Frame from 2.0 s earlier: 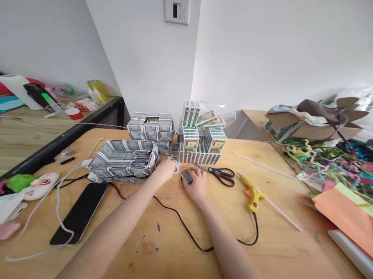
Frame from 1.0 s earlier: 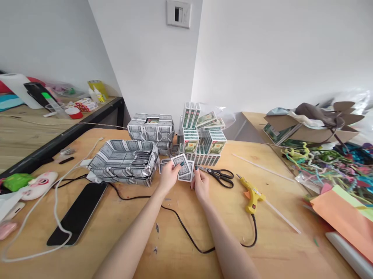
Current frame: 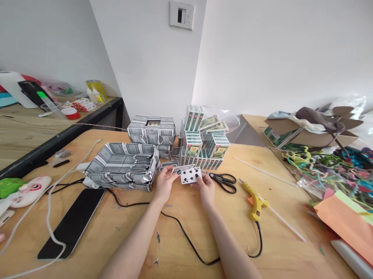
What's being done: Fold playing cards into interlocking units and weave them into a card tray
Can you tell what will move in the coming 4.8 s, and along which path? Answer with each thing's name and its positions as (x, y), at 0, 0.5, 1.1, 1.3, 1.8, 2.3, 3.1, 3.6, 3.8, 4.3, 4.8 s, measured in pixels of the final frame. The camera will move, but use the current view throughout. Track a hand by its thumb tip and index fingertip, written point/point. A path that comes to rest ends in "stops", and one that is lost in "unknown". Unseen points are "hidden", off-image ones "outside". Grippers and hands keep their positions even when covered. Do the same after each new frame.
two of spades playing card: (182, 169) (183, 176) (181, 176) (181, 176) (181, 177) (181, 177) (180, 177) (182, 177) (182, 177) (183, 178) (195, 178)
left hand: (178, 173)/(176, 170) (179, 180)/(187, 175) (181, 176)/(182, 171) (181, 177)/(182, 171) (181, 178)/(182, 171) (180, 177)/(181, 171) (181, 177)/(182, 171) (180, 177)/(182, 172) (180, 177)/(183, 173) (182, 178)/(184, 176) (184, 180)/(186, 177)

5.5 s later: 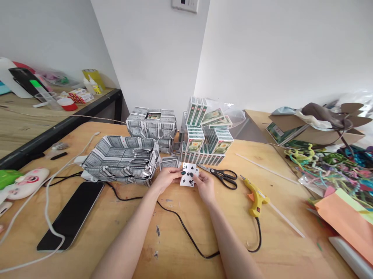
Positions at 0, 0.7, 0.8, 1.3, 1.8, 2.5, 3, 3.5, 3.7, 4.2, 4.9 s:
left hand: (186, 174)/(186, 172) (186, 175)/(185, 174) (185, 175)/(184, 174) (184, 173)/(183, 175) (183, 169)/(181, 176) (186, 173)/(181, 181) (184, 172)/(182, 178) (182, 169)/(181, 175) (181, 169)/(182, 175) (183, 171)/(184, 175) (189, 175)/(188, 179)

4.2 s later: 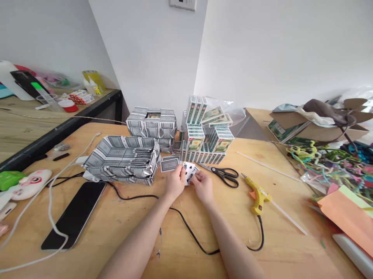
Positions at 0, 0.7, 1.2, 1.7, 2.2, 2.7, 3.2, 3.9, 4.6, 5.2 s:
left hand: (184, 170)/(185, 174) (190, 174)/(189, 178) (187, 173)/(187, 178) (184, 172)/(184, 177) (189, 174)/(189, 176) (187, 172)/(187, 171) (182, 168)/(183, 171) (187, 170)/(185, 177) (188, 171)/(187, 169) (186, 167)/(188, 165)
right hand: (192, 176)/(190, 175) (194, 174)/(192, 176) (198, 172)/(196, 176) (190, 176)/(187, 176) (191, 176)/(188, 178) (191, 176)/(188, 174) (194, 174)/(191, 173) (192, 174)/(196, 180) (187, 178)/(188, 179) (195, 175)/(197, 177)

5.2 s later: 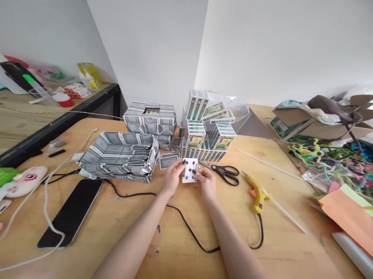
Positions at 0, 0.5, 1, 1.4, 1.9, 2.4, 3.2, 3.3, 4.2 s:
eight of spades playing card: (190, 170) (191, 173) (191, 174) (191, 174) (192, 175) (192, 176) (190, 178) (190, 178) (188, 175)
right hand: (194, 173)/(197, 175) (198, 170)/(197, 167) (198, 170)/(197, 168) (198, 170)/(198, 169) (198, 170)/(198, 169) (198, 170)/(195, 169) (197, 173)/(196, 172) stops

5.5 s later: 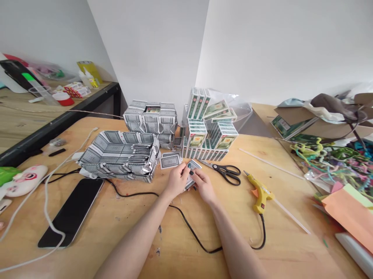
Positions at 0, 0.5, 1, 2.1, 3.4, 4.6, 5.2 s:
eight of spades playing card: (189, 178) (185, 176) (188, 174) (195, 172) (195, 171) (193, 169) (196, 170)
left hand: (189, 168)/(186, 175) (183, 164)/(180, 173) (189, 169)/(189, 168) (191, 172)/(194, 169) (188, 177)/(194, 168) (187, 170)/(191, 167) (190, 173)/(195, 165)
right hand: (191, 173)/(191, 179) (191, 173)/(188, 177) (194, 170)/(191, 173) (202, 172)/(196, 170) (203, 171)/(197, 168) (197, 173)/(194, 168) (203, 169)/(200, 167)

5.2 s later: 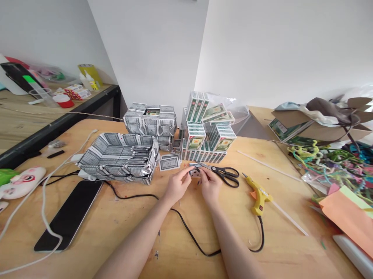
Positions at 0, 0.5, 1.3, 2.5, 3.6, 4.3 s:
eight of spades playing card: (195, 172) (193, 171) (191, 173) (188, 176) stops
left hand: (189, 175)/(194, 167) (190, 172)/(190, 173) (191, 172)/(189, 166) (183, 172)/(187, 174) (184, 172)/(189, 170) (184, 172)/(187, 170)
right hand: (202, 171)/(199, 169) (202, 168)/(200, 172) (199, 169)/(197, 168) (194, 174)/(191, 172) stops

